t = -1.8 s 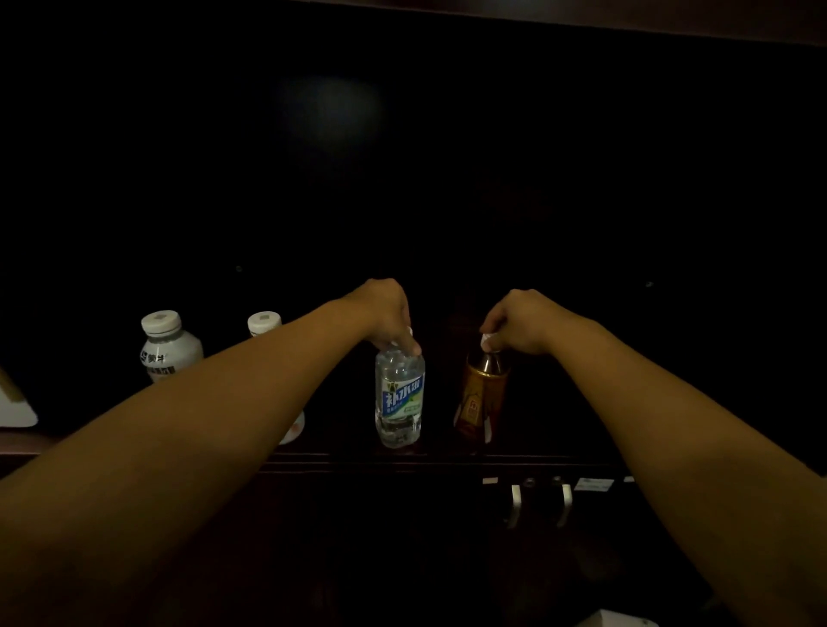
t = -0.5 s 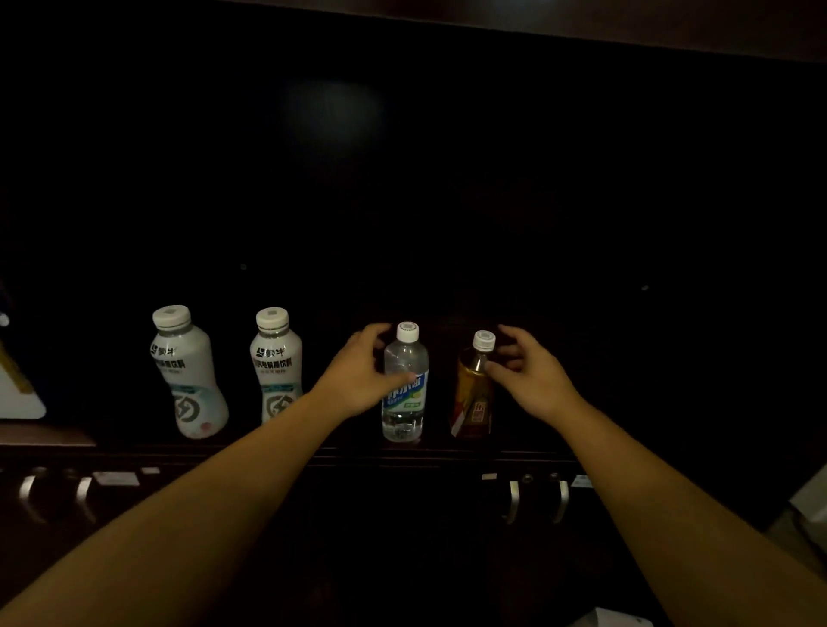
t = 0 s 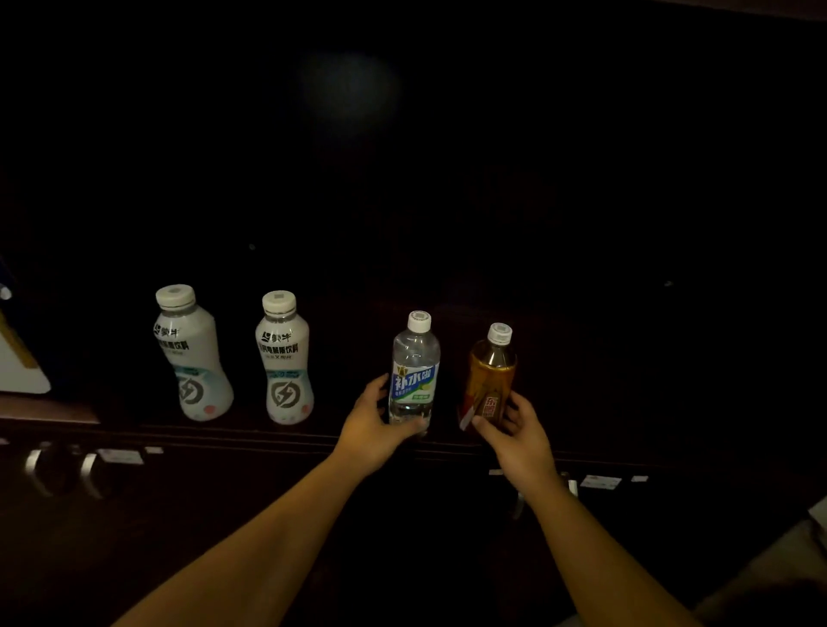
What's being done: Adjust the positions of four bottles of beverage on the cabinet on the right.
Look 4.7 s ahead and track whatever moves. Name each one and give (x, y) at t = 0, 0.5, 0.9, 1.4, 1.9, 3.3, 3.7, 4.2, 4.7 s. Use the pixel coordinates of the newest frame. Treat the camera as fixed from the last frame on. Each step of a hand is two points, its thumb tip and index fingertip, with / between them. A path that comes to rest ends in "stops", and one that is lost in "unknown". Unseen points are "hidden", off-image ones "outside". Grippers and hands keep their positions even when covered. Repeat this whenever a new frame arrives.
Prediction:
white drink bottle: (194, 356) (194, 356) (194, 356) (194, 356) (194, 356) (149, 348) (132, 346) (139, 342) (139, 342)
white drink bottle: (286, 359) (286, 359) (286, 359) (286, 359) (286, 359) (237, 356) stops
amber tea bottle: (488, 380) (476, 377) (466, 377) (458, 378) stops
left hand: (426, 422)/(388, 373) (411, 414)/(391, 375) (410, 413)/(393, 375) (401, 420)/(384, 388) (294, 424)/(282, 407) (203, 406)/(176, 377) (195, 407)/(164, 385) (294, 423)/(283, 411) (410, 422)/(375, 375)
right hand: (473, 421)/(503, 390) (463, 418)/(486, 387) (457, 421)/(478, 389) (446, 428)/(470, 394) (360, 434)/(367, 418) (232, 412)/(260, 384) (243, 421)/(270, 389) (348, 427)/(355, 418) (439, 424)/(480, 399)

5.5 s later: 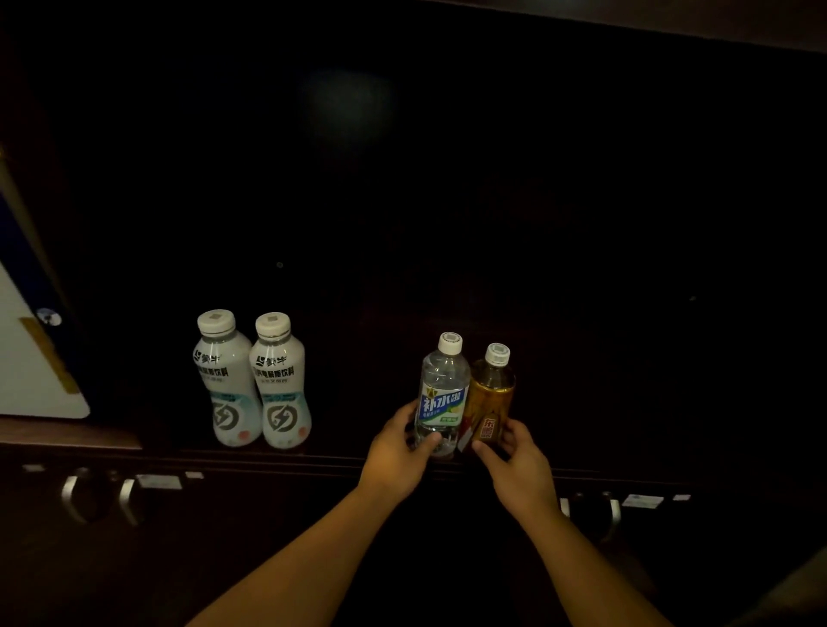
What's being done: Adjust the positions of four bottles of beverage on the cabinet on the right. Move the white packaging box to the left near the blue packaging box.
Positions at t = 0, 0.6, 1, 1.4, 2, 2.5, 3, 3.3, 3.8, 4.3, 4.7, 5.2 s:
clear bottle with blue-green label: (442, 394) (393, 393) (362, 389) (350, 386) (341, 396) (336, 389) (329, 390) (327, 390) (321, 399) stops
amber tea bottle: (488, 398) (438, 396) (407, 392) (393, 388) (384, 388) (382, 389) (377, 390) (377, 390) (372, 394) stops
left hand: (437, 435)/(419, 397) (384, 433)/(370, 399) (355, 432)/(339, 409) (346, 428)/(323, 429) (339, 328)/(334, 295) (326, 346)/(336, 317) (320, 348)/(332, 317) (320, 346)/(331, 308) (281, 416)/(276, 397) (22, 496)/(13, 485) outside outside
right hand: (475, 442)/(496, 418) (425, 441)/(448, 415) (394, 437)/(420, 413) (380, 434)/(403, 413) (373, 433)/(398, 409) (370, 433)/(395, 410) (368, 436)/(391, 414) (370, 441)/(392, 409) (347, 454)/(355, 455) (119, 493)/(138, 483) outside (41, 408)/(98, 376)

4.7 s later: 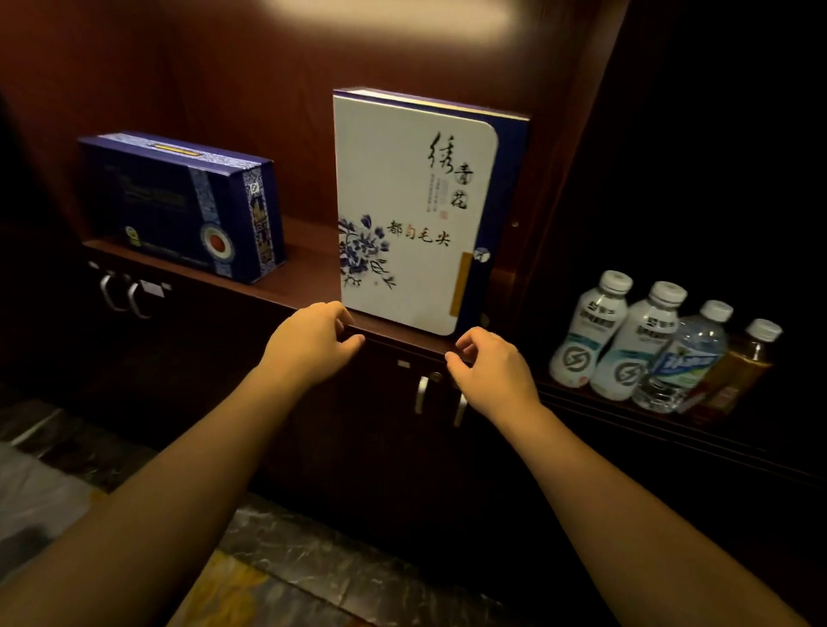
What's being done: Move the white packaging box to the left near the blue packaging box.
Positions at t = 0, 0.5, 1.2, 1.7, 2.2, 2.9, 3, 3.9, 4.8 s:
white box with blue flowers: (416, 213) (416, 213) (430, 207) (401, 205) (360, 196) (331, 191) (329, 190) (317, 188) (315, 186)
left hand: (365, 336)/(352, 322) (349, 300)/(337, 276) (364, 302)/(350, 266) (335, 295)/(323, 259) (301, 288)/(289, 253) (284, 300)/(258, 264) (282, 300)/(258, 265) (283, 299)/(256, 261) (269, 291)/(260, 261)
right hand: (449, 350)/(456, 346) (451, 323)/(480, 307) (448, 322)/(476, 317) (420, 317)/(447, 312) (382, 306)/(401, 296) (357, 301)/(372, 292) (355, 299)/(370, 291) (348, 298)/(362, 291) (343, 293)/(373, 293)

